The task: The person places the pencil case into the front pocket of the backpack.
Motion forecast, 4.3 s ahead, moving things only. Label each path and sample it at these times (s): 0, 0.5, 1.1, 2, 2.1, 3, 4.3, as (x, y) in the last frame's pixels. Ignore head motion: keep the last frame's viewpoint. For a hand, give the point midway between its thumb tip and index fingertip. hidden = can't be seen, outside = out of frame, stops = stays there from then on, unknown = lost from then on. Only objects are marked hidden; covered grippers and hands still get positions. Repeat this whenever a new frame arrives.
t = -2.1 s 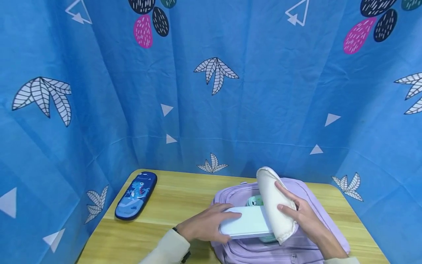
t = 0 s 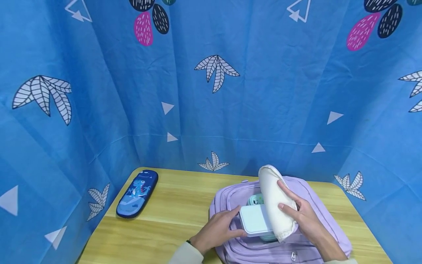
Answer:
left hand: (245, 217) (258, 214) (254, 215) (205, 203) (199, 202) (154, 194) (141, 198)

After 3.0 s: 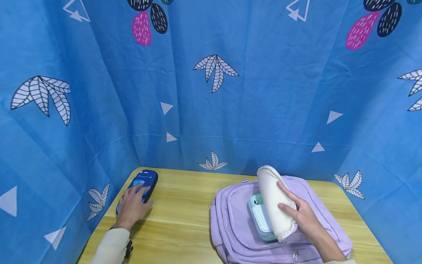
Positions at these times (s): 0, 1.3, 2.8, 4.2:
dark blue cartoon pencil case: (138, 190) (139, 190) (161, 185) (221, 196)
lilac backpack: (280, 221) (279, 220) (278, 220) (268, 222)
left hand: (154, 193) (141, 198) (159, 193) (212, 200)
right hand: (278, 191) (276, 190) (269, 186) (264, 188)

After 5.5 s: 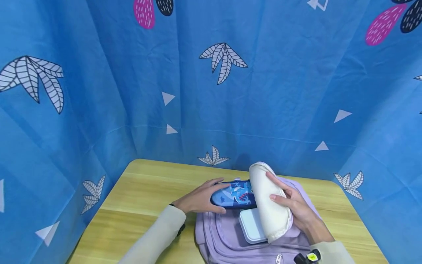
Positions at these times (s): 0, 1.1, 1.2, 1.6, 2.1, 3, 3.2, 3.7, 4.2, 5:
left hand: (229, 195) (218, 193) (218, 193) (226, 190) (238, 189) (240, 189) (235, 186) (217, 179) (209, 176) (217, 158)
right hand: (269, 183) (260, 181) (259, 180) (258, 178) (256, 178) (253, 177) (256, 173) (244, 185) (230, 195) (227, 200)

